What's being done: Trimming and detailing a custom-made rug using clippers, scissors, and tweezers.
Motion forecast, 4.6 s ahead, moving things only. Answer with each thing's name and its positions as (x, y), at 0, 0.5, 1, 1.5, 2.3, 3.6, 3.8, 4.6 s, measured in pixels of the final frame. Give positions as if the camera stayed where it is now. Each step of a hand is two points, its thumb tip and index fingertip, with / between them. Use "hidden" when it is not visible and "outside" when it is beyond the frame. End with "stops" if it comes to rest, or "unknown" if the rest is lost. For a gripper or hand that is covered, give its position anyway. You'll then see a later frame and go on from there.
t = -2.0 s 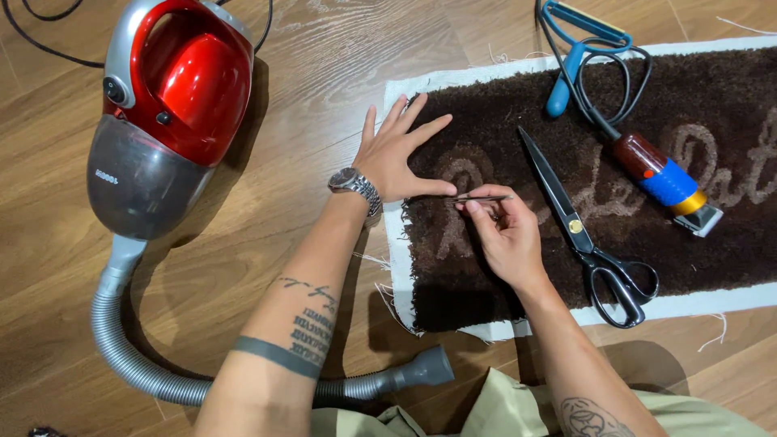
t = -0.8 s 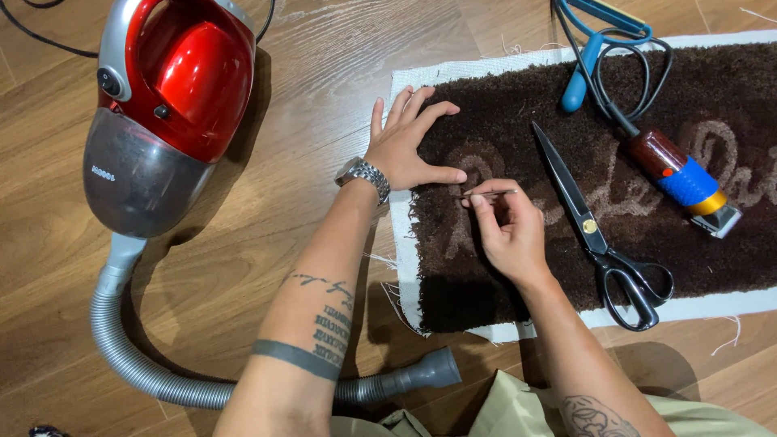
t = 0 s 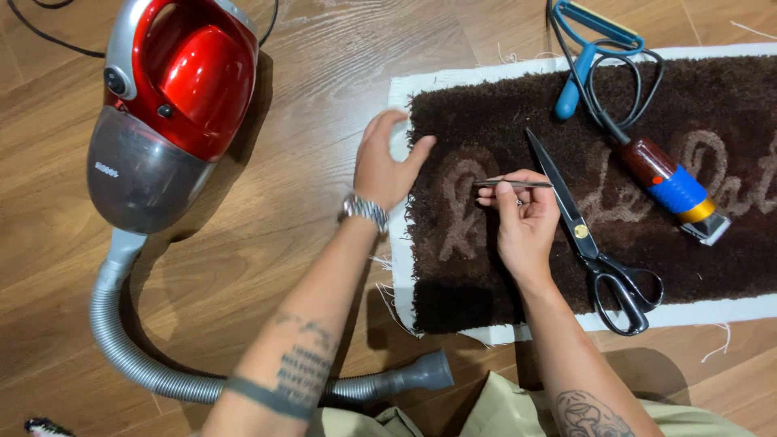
metal tweezers: (514, 183) (518, 194) (540, 190) (543, 196) (539, 205) (539, 194) (549, 199) (534, 206)
brown tufted rug with lettering: (600, 195) (610, 202) (621, 202) (625, 194) (613, 190) stops
left hand: (432, 138)/(408, 116) (431, 197)/(415, 199) (455, 195)/(402, 193) (483, 210)/(468, 188) (457, 209)/(448, 189) (495, 204)/(470, 177) stops
right hand: (504, 183)/(509, 177) (509, 193)/(515, 186) (530, 189)/(536, 181) (523, 195)/(537, 186) (513, 199)/(520, 198) (518, 193)/(526, 189) (525, 194)/(536, 191) (510, 203)/(520, 199)

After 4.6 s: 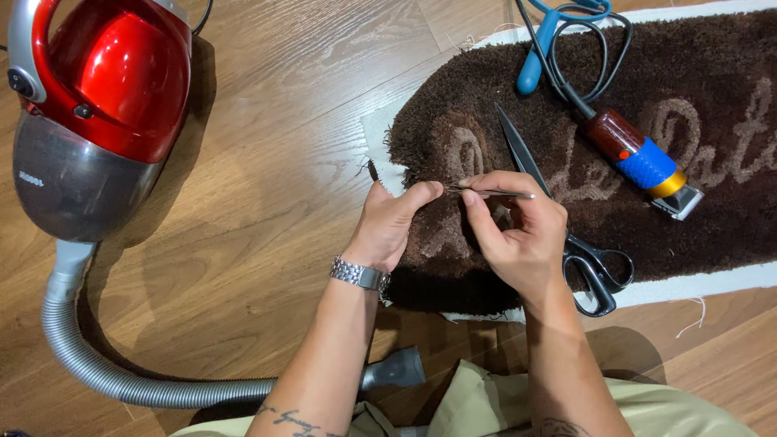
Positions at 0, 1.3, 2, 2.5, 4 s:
metal tweezers: (492, 192) (501, 183) (496, 190) (539, 171) (490, 189)
left hand: (458, 189)/(431, 166) (447, 193)/(426, 168) (455, 190)/(434, 167) (451, 171)/(421, 168) (441, 180)/(429, 175)
right hand: (468, 190)/(477, 186) (480, 180)/(488, 179) (473, 185)/(481, 184) (523, 169)/(532, 166) (469, 191)/(477, 184)

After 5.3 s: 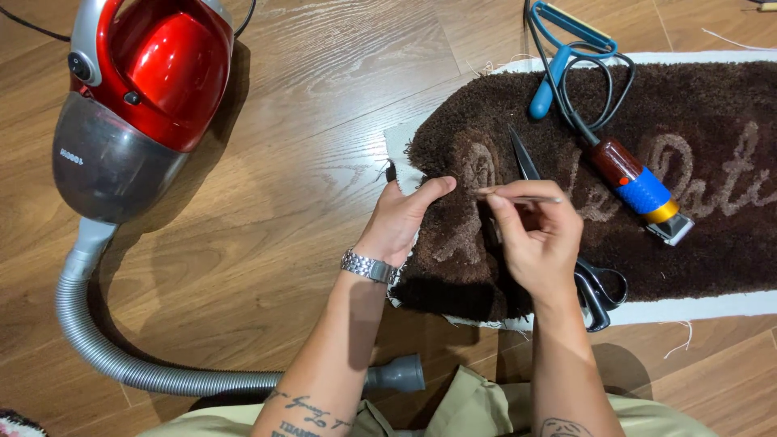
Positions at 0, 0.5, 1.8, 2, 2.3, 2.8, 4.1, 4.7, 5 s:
metal tweezers: (518, 198) (506, 200) (520, 198) (498, 200) (520, 199) (499, 200) (496, 195) (485, 194) (549, 171)
left hand: (459, 185)/(449, 185) (462, 185)/(449, 187) (452, 188)/(435, 186) (462, 186)/(441, 183) (451, 190)/(434, 188) (459, 185)/(436, 181) (450, 174)/(413, 175) (438, 169)/(395, 177) (448, 196)/(412, 178)
right hand: (491, 196)/(498, 192) (480, 200)/(491, 195) (494, 192)/(502, 191) (480, 198)/(486, 194) (489, 194)/(492, 191) (478, 199)/(486, 195) (452, 188)/(460, 174) (451, 178)/(452, 170) (510, 170)/(533, 144)

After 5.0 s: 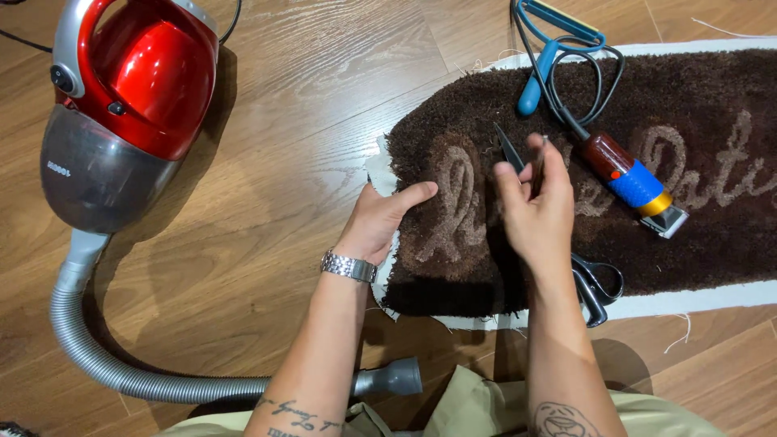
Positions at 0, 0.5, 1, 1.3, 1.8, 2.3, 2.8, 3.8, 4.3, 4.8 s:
metal tweezers: (538, 168) (515, 197) (496, 202) (501, 201) (491, 204) (501, 203) (485, 203) stops
left hand: (438, 195)/(403, 178) (453, 207)/(433, 178) stops
right hand: (499, 167)/(522, 140) (501, 194)/(492, 187) (474, 201)/(475, 196) (479, 197)/(477, 196) (472, 203)/(476, 199) (478, 198)/(476, 197) (468, 202)/(470, 197) stops

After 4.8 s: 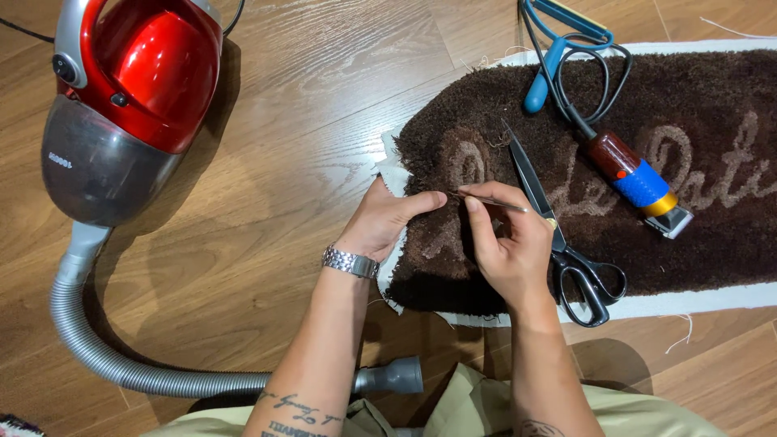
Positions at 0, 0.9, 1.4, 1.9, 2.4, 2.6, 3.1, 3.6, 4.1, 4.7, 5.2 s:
metal tweezers: (488, 200) (484, 196) (526, 192) (483, 196) (488, 197) (484, 196) (507, 194) (485, 197) (494, 187) (452, 190) (475, 183)
left hand: (455, 202)/(437, 170) (458, 202)/(439, 174) (453, 203)/(438, 173) (455, 200)/(439, 172) (453, 202)/(438, 172) (456, 203)/(438, 174) (456, 203)/(437, 174) (455, 206)/(437, 177) (434, 194)/(413, 176) (427, 222)/(388, 129) (424, 223)/(416, 149)
right hand: (475, 196)/(473, 193) (471, 197)/(471, 191) (499, 186)/(499, 179) (470, 195)/(468, 192) (471, 195)/(470, 192) (470, 195)/(469, 192) (484, 189)/(482, 185) (471, 194)/(468, 193) (474, 186)/(475, 181) (423, 202)/(422, 159) (440, 183)/(439, 173)

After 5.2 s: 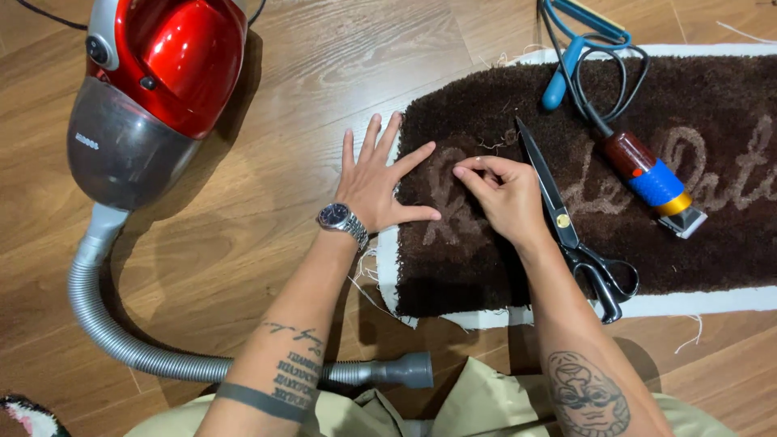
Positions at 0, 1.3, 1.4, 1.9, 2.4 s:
metal tweezers: (493, 177) (467, 221) (466, 221) (465, 230) (466, 230)
left hand: (440, 217)/(433, 144) (453, 230)/(441, 137) (454, 236)/(440, 137) (452, 231)/(416, 139) (455, 231)/(416, 140)
right hand: (458, 177)/(457, 167) (466, 228)/(473, 242) (470, 226)/(448, 225) (476, 234)/(435, 206) (467, 220)/(438, 194)

